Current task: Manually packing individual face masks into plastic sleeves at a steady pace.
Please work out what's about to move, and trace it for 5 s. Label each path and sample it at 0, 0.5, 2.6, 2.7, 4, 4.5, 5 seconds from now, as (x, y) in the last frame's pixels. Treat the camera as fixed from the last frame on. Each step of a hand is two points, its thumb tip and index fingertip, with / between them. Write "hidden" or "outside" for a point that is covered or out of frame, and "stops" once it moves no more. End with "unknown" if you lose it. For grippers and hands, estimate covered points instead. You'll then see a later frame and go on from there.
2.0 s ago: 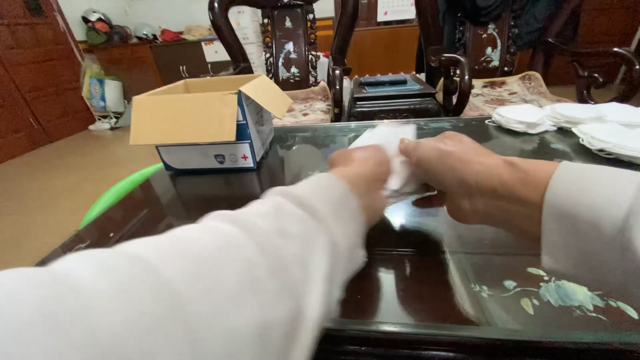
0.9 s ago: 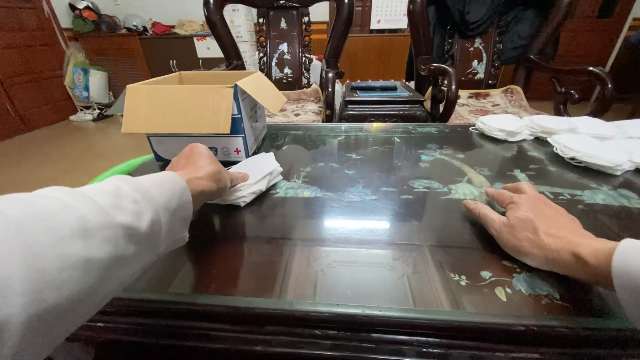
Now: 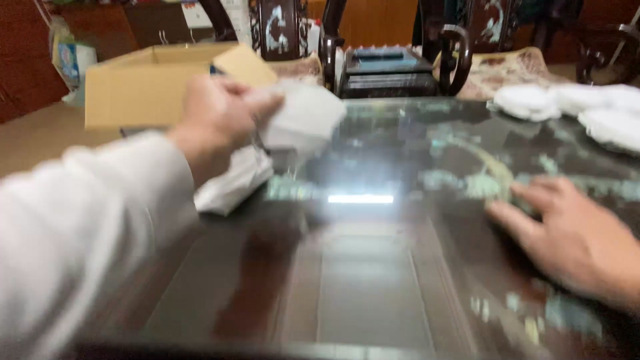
white folded face mask: (302, 118) (413, 135) (400, 168) (401, 168) (390, 120) (374, 158) (371, 156)
blue and white plastic mask sleeve: hidden hidden hidden hidden (509, 196) (543, 189) (608, 178)
left hand: (283, 98)/(266, 104) (377, 115)/(401, 139) (385, 162)/(380, 166) (386, 163)/(380, 167) (372, 118)/(380, 109) (360, 151)/(362, 150) (352, 148)/(357, 145)
right hand: (487, 205)/(511, 194) (416, 155)/(408, 159) unknown

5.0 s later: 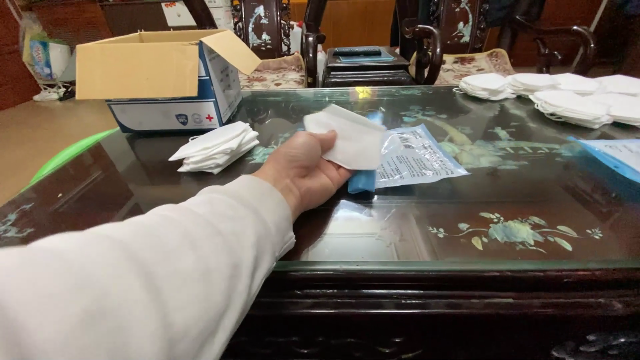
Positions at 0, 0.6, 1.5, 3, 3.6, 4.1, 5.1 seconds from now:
white folded face mask: (349, 137) (352, 134) (359, 149) hidden hidden hidden hidden
blue and white plastic mask sleeve: (410, 156) (434, 145) (419, 136) (415, 168) (410, 165) (410, 171) (491, 148)
left hand: (328, 129)/(334, 126) (337, 124)/(340, 127) (348, 140)/(344, 144) (414, 149)/(408, 154) (366, 165)/(369, 172) (364, 164)/(364, 163) (218, 157)/(174, 153)

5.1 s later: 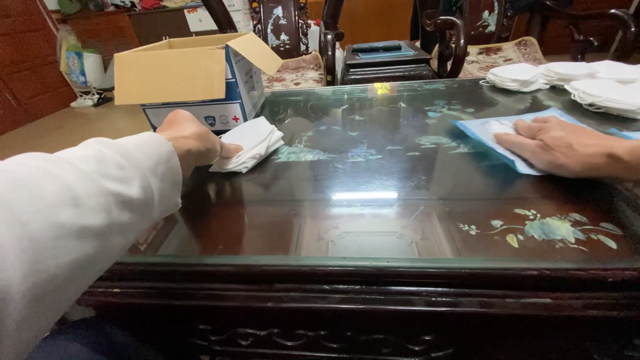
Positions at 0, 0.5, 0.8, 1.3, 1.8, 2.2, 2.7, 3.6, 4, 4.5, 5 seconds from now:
white folded face mask: (250, 135) (249, 136) (246, 128) (393, 125) (391, 125) (401, 120) (393, 143) (416, 136) (420, 139) (429, 140) hidden
blue and white plastic mask sleeve: (520, 138) (538, 138) (566, 113) (566, 113) (566, 113) (566, 113) (566, 113) (475, 128) (452, 130) (455, 143) (469, 153)
left hand: (243, 152)/(202, 148) (243, 151)/(204, 147) (232, 140)/(210, 135) (384, 119)/(382, 126) (388, 141)/(377, 149) (386, 147)/(391, 146) (380, 135)/(379, 128) (400, 131)/(405, 127) (407, 138)/(409, 143) (412, 104)/(432, 124) (433, 164)/(440, 153)
right hand: (494, 135)/(526, 160) (514, 132)/(556, 140) (498, 94)/(523, 123) (413, 111)/(402, 131) (399, 137)/(402, 145) (425, 128)/(403, 141) (418, 134)/(420, 136) (472, 142)/(486, 160) (458, 120)/(455, 138) (452, 122)/(466, 155) (461, 124)/(456, 114)

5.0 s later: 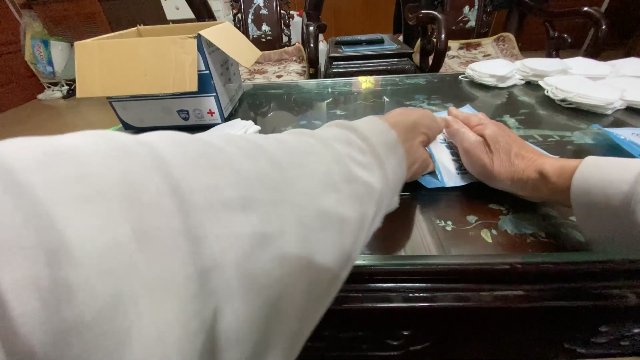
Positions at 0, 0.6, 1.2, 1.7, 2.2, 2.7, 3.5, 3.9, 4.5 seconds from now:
white folded face mask: hidden hidden hidden hidden hidden (220, 132) (394, 124) (391, 118) (384, 139)
blue and white plastic mask sleeve: (455, 152) (457, 157) (457, 153) (452, 150) (533, 142) (534, 141) hidden hidden hidden
left hand: (418, 162)/(425, 151) (370, 154)/(396, 178) (396, 176)/(409, 153) (380, 160)/(379, 158) (305, 121)/(300, 124) (216, 158)/(185, 144) (385, 134)/(384, 147) (380, 140)/(385, 150) (337, 102)/(379, 115)
right hand: (447, 122)/(441, 112) (442, 123)/(439, 152) (441, 129)/(432, 158) (433, 145)/(446, 167) (530, 137)/(532, 129) (521, 140)/(535, 129) (400, 131)/(399, 137) (403, 139)/(403, 144) (407, 140)/(408, 138)

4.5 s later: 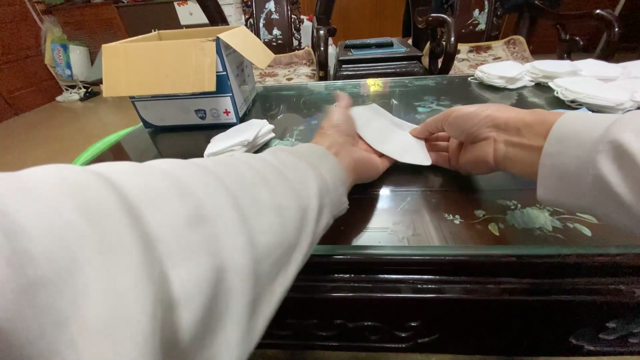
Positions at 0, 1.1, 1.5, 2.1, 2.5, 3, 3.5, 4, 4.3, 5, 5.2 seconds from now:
white folded face mask: (390, 135) (429, 143) (398, 147) hidden hidden hidden hidden hidden hidden hidden hidden
white folded face mask: hidden hidden hidden hidden hidden hidden hidden hidden hidden (242, 134) (245, 99)
blue and white plastic mask sleeve: hidden (457, 126) (432, 144) (460, 151) (467, 152) (464, 154) (452, 143) (532, 130) (536, 133) (539, 132) (549, 113)
left hand: (344, 99)/(385, 113) (417, 134)/(414, 133) (385, 135)/(398, 139) (434, 154)/(435, 135) (433, 172)/(435, 166) (406, 159)/(423, 165) (363, 159)/(364, 163) (359, 138)/(369, 155) (247, 128)/(230, 127) (242, 149)/(207, 143) (228, 95)/(228, 99)
right hand: (412, 136)/(413, 134) (474, 120)/(471, 140) (433, 111)/(441, 139) (454, 112)/(461, 146) (456, 111)/(461, 153) (449, 129)/(433, 148) (443, 139)/(458, 162) (539, 127)/(545, 146) (534, 127)/(548, 153) (533, 129)/(558, 141) (541, 105)/(583, 90)

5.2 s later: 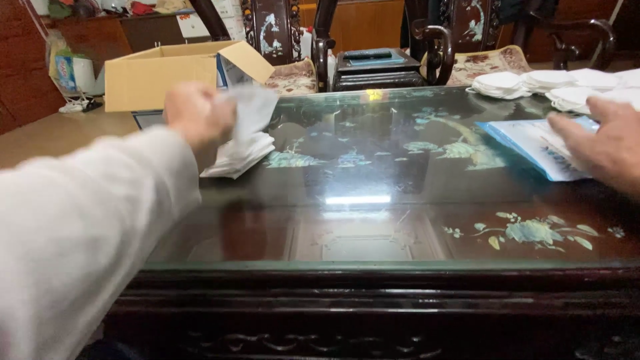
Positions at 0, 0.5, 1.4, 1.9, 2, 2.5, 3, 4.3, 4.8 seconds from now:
white folded face mask: (250, 110) (407, 121) (407, 123) (404, 147) (404, 148) (404, 152) (408, 150) hidden hidden
blue and white plastic mask sleeve: (540, 147) (540, 147) (540, 147) (540, 147) (540, 147) (537, 145) (524, 138) (458, 163) (457, 165)
left hand: (233, 107)/(233, 111) (395, 121)/(403, 137) (387, 150)/(397, 149) (385, 126)/(391, 131) (390, 140)/(385, 134) (388, 149)/(392, 144) (392, 147)/(397, 146) (427, 169)/(429, 158) (412, 178)/(408, 176)
right hand: (543, 114)/(584, 99) (409, 132)/(411, 142) (435, 128)/(412, 138) (421, 148)/(424, 141) (421, 148)/(425, 138) (532, 124)/(543, 120) (516, 142)/(523, 156) (455, 134)/(452, 121) (454, 137)/(444, 130)

